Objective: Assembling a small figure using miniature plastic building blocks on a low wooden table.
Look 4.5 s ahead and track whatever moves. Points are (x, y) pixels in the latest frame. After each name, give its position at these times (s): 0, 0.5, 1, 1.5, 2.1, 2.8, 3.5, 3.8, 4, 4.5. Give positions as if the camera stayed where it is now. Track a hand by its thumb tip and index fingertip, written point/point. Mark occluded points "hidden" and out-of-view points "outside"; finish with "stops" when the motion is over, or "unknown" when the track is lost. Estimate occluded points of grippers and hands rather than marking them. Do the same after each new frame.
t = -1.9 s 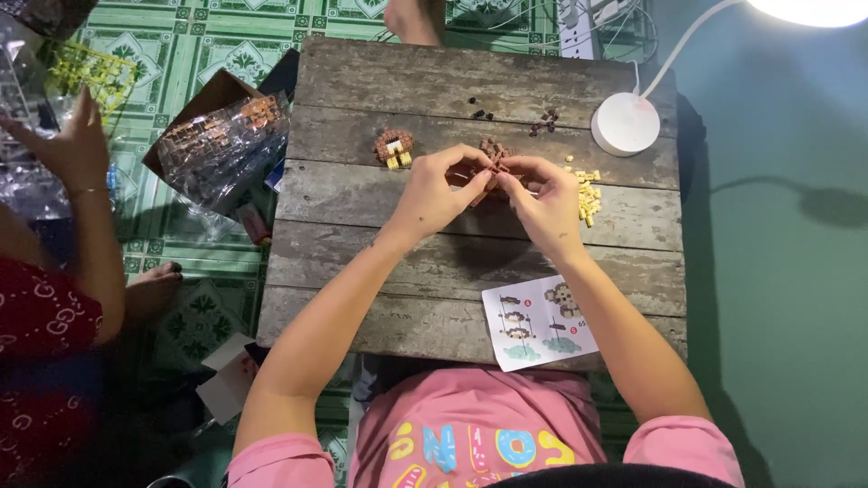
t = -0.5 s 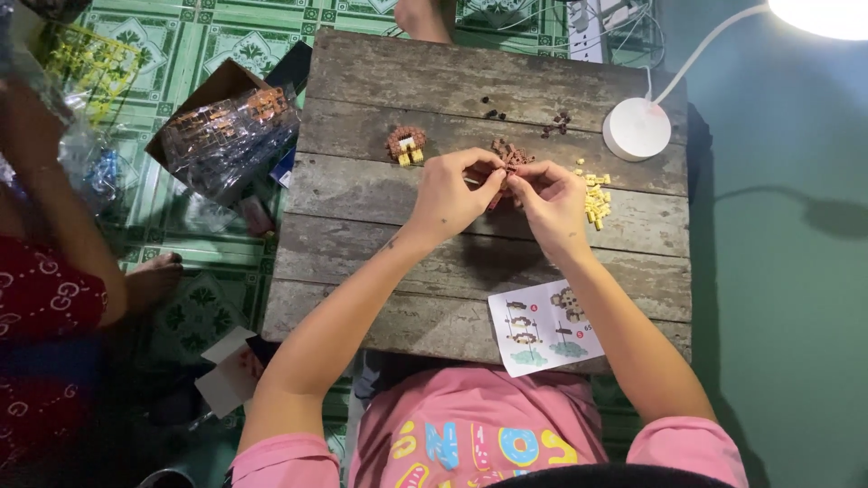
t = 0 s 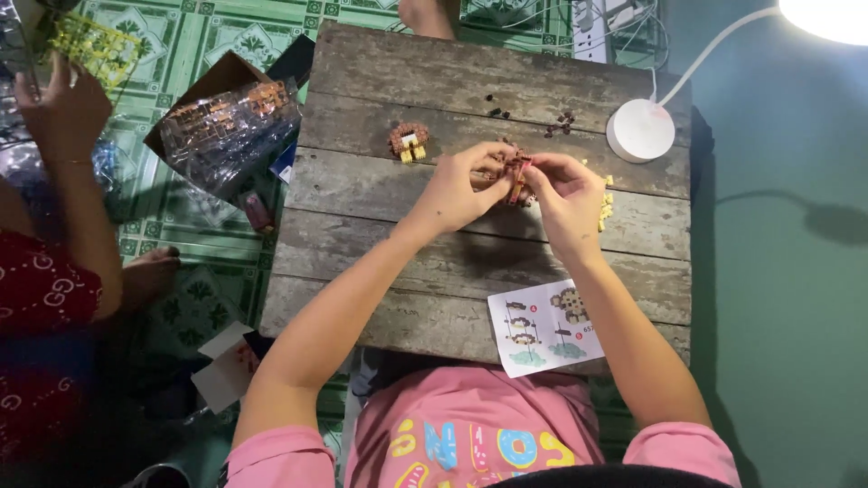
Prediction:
flat brown block assembly: (513, 179) (508, 165) (503, 170) (511, 166) (508, 168) (490, 170) (491, 183) (474, 179) (475, 180) (473, 190)
small red, yellow and pink block stack: (521, 171) (524, 164) (527, 167) (531, 162) (528, 167) (546, 157) (521, 177) (511, 169) (512, 170) (504, 166)
left hand: (503, 180)/(511, 153) (502, 183)/(508, 154) (503, 184)/(510, 161) (511, 182)/(511, 161) (506, 185)/(509, 170) (496, 181)/(505, 150) (496, 189)/(515, 169) (499, 187)/(510, 177) (508, 184)/(509, 171) (498, 171)/(504, 176)
right hand: (526, 164)/(531, 155) (514, 175)/(518, 173) (514, 179)/(522, 182) (519, 172)/(527, 173) (515, 176)/(526, 179) (537, 163)/(543, 150) (502, 180)/(512, 169) (557, 289)/(551, 280) (543, 472)/(487, 407) (526, 406)/(497, 371)

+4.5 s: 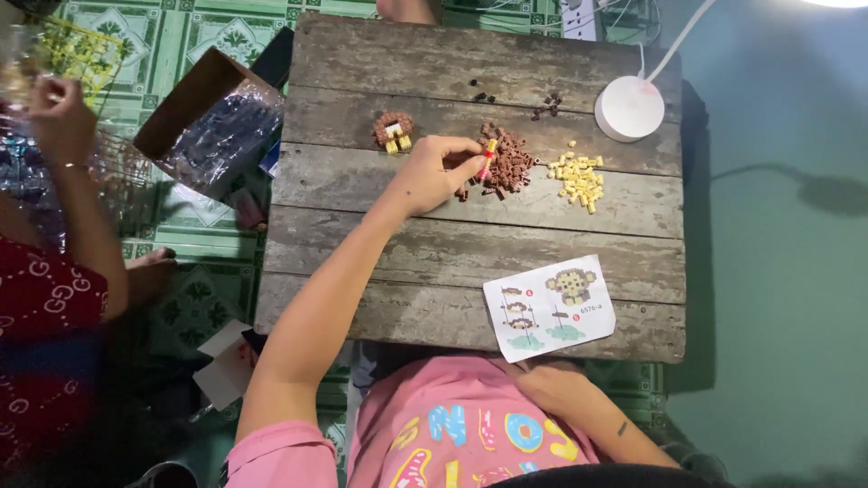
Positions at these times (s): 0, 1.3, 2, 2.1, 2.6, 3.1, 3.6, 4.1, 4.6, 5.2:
small red, yellow and pink block stack: (488, 153) (478, 163) (456, 159) (457, 161) (456, 152) (460, 160) (447, 140) (421, 131) (396, 122) (476, 126)
tiny pink block piece: hidden (526, 268) (494, 156) (491, 157) (490, 153) (494, 157) (506, 156) (461, 129) (425, 109) (424, 102)
left hand: (483, 158)/(489, 163) (472, 175)/(480, 172) (484, 159)/(494, 152) (483, 164)/(491, 159) (484, 152)/(493, 149) (489, 156)/(495, 156) (447, 133)/(447, 133) (411, 113)/(416, 115) (404, 137)/(391, 124) (457, 139)/(481, 122)
right hand: (524, 391)/(495, 358) (512, 280)/(524, 270) (497, 161)/(493, 148) (496, 160)/(492, 152) (496, 157)/(493, 142) (497, 152)/(493, 155) (507, 158)/(509, 150) (473, 110)/(453, 110) (426, 103)/(428, 110) (474, 135)/(478, 118)

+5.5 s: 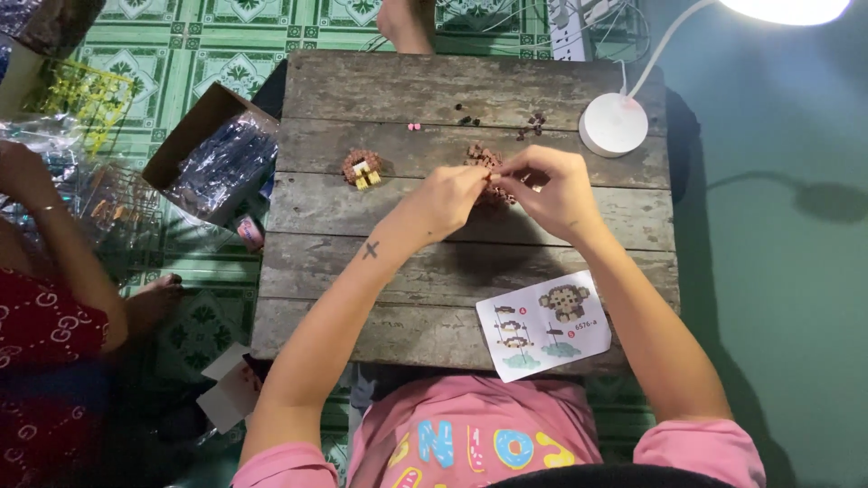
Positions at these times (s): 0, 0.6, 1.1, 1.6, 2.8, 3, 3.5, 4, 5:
small red, yellow and pink block stack: (494, 176) (476, 169) (462, 165) hidden hidden hidden hidden hidden hidden
left hand: (480, 181)/(494, 176) (465, 176)/(473, 170) (464, 166)/(472, 155) (451, 160)/(457, 147) (482, 180)/(489, 174) stops
right hand: (497, 179)/(499, 168) (551, 190)/(544, 163) (473, 166)/(473, 151) (476, 130)/(474, 124) (551, 199)/(552, 194) (508, 190)/(505, 175) (504, 183)/(499, 171) (499, 185)/(496, 177) (492, 181)/(501, 180)

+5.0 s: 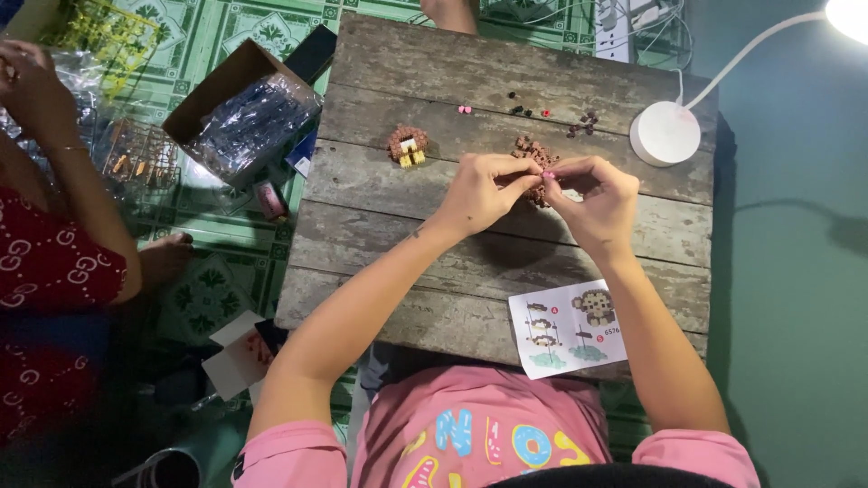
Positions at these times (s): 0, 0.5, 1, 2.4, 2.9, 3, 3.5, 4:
flat brown block assembly: (486, 194) (486, 194) (486, 194) (486, 194) (486, 194) (486, 194) (478, 172) (515, 164)
tiny pink block piece: (548, 176) (553, 178) (549, 179) (573, 156) (485, 116) (478, 115) (465, 110) (470, 116)
left hand: (537, 175)/(545, 167) (537, 181)/(546, 176) (535, 174)/(542, 170) (509, 165)/(521, 160) (476, 174)/(475, 180) (487, 200)/(471, 201) (485, 182)/(479, 182) (522, 176)/(529, 157)
right hand: (545, 174)/(555, 174) (546, 176)/(559, 174) (546, 177)/(557, 176) (574, 157)/(581, 148) (494, 127)/(491, 120) (480, 115)/(475, 112) (467, 111)/(465, 96) (534, 176)/(536, 156)

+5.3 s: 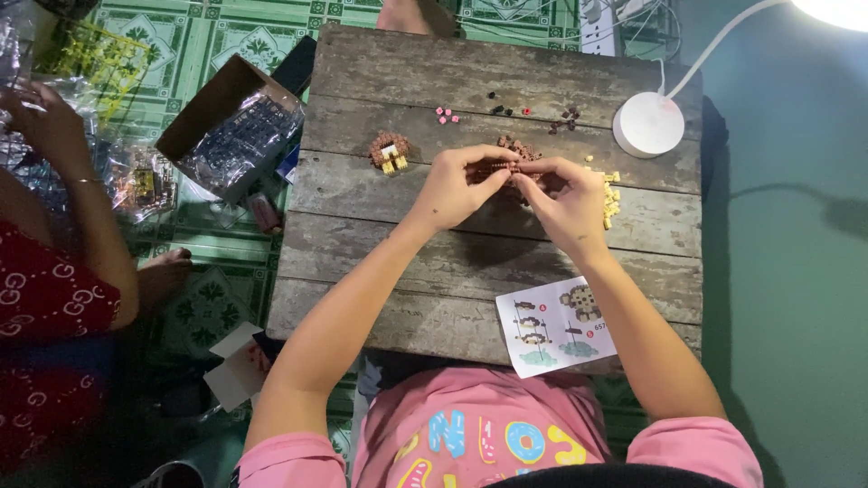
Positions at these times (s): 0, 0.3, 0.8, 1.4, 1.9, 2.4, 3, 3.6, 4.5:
left hand: (507, 172)/(519, 155) (492, 159)/(504, 146) (498, 163)/(509, 151) (503, 172)/(515, 153) (507, 172)/(516, 158) (494, 160)/(506, 144) (494, 161)/(507, 144) (496, 161)/(501, 145) (511, 178)/(520, 174)
right hand: (517, 175)/(520, 163) (520, 171)/(511, 165) (510, 173)/(510, 168) (519, 169)/(523, 154) (528, 170)/(528, 163) (516, 179)/(510, 168) (519, 170)/(512, 160) (505, 180)/(505, 174) (522, 176)/(518, 168)

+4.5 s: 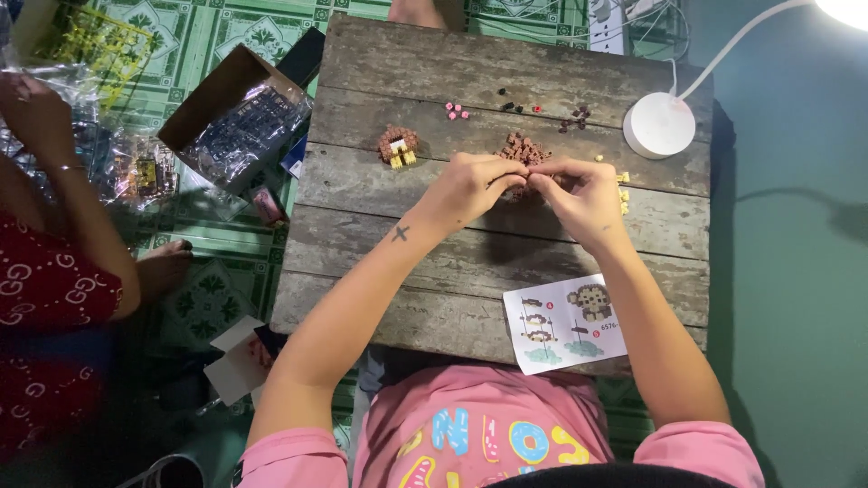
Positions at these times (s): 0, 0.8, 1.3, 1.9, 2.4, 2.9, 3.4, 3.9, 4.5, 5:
brown, yellow and white block figure: (399, 146) hidden hidden (463, 188) (466, 190) (464, 192) (463, 194) (499, 167) (513, 163) (507, 148)
flat brown block assembly: (523, 176) (518, 173) (534, 185) (477, 205) (472, 209) (470, 207) (467, 205) (442, 198) (413, 188) (413, 188)
left hand: (520, 176)/(530, 172) (510, 166)/(515, 162) (431, 149)/(423, 127) (466, 196)/(453, 189) (454, 196)/(442, 201) (455, 187)/(451, 185) (459, 157)/(459, 159) (509, 184)/(513, 167) (515, 171)/(524, 158) (508, 160)/(508, 152)
right hand: (531, 174)/(528, 165) (525, 177)/(518, 171) (520, 176)/(521, 164) (487, 228)/(486, 219) (476, 226)/(471, 207) (475, 230)/(468, 204) (471, 238)/(466, 218) (531, 175)/(528, 158) (528, 174)/(529, 172) (514, 187)/(518, 190)

